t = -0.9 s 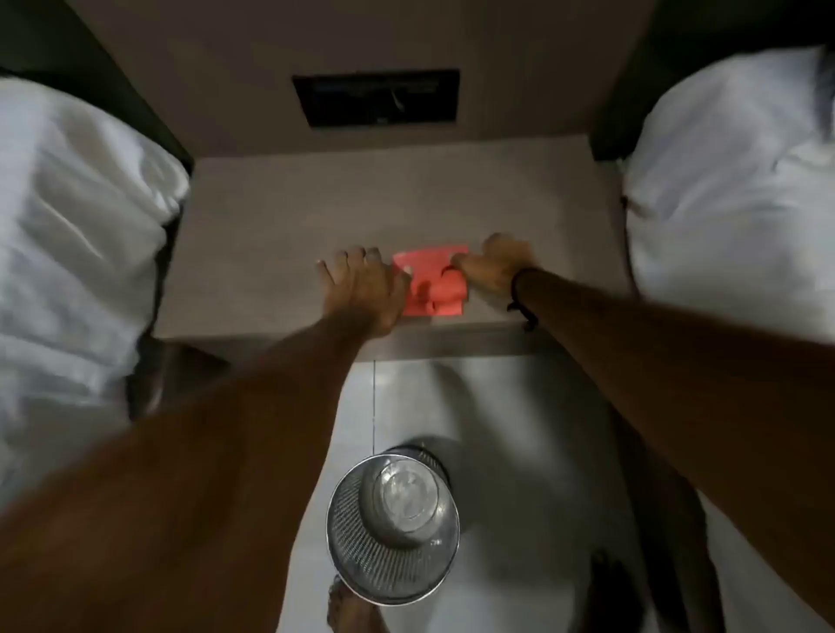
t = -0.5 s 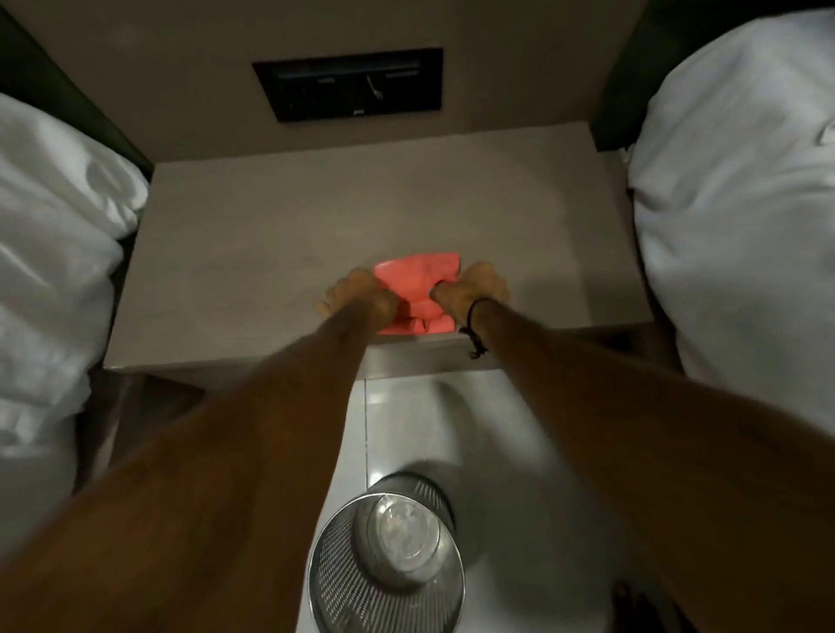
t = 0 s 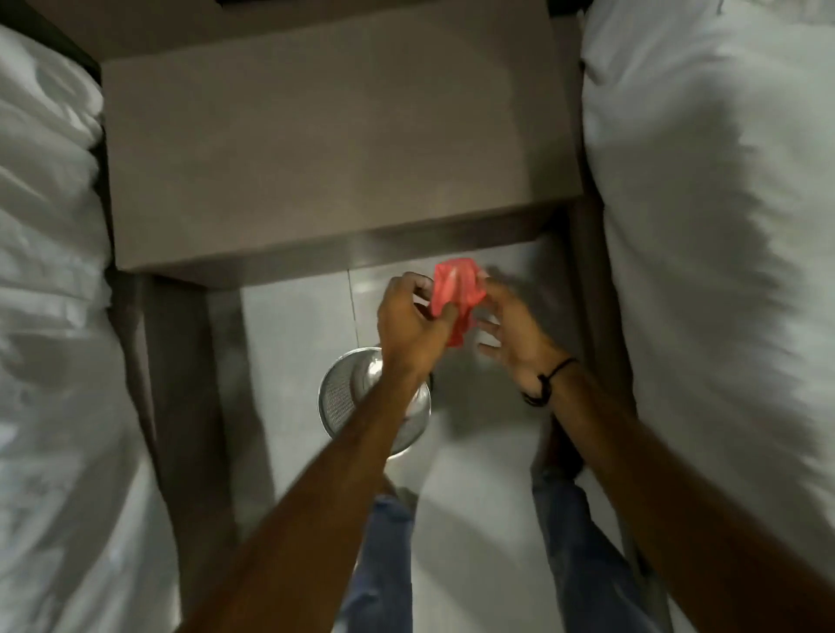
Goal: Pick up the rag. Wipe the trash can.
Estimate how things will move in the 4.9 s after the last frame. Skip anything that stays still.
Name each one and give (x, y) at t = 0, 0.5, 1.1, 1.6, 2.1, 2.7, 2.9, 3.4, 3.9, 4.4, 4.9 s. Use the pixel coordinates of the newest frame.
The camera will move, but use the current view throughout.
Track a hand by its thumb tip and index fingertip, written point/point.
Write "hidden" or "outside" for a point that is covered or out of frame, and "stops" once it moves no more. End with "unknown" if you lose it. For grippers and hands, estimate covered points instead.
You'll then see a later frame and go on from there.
red rag: (457, 295) (503, 383) (491, 405) (411, 391) (375, 379) (388, 394) (388, 398) (384, 407) (374, 370) (376, 402) (376, 391)
perforated metal trash can: (373, 398) (373, 398) (383, 388) (413, 370) (407, 384) (398, 404) (393, 409) (397, 404) (397, 399) (399, 393) (389, 405)
left hand: (456, 303)/(439, 295) (521, 401)/(525, 395) (422, 390)/(436, 392) (371, 369)/(386, 357) (318, 362)/(374, 360) (327, 370)/(373, 370) (328, 366)/(378, 372) (326, 359)/(375, 362) (348, 370)/(378, 374) (313, 366)/(363, 364) (328, 354)/(377, 356)
right hand: (474, 279)/(460, 283) (516, 364)/(492, 373) (500, 398)/(496, 390) (410, 423)/(410, 385) (368, 412)/(370, 372) (381, 416)/(383, 383) (384, 420)/(384, 385) (374, 432)/(376, 396) (368, 384)/(370, 354) (372, 426)/(372, 388) (369, 405)/(373, 370)

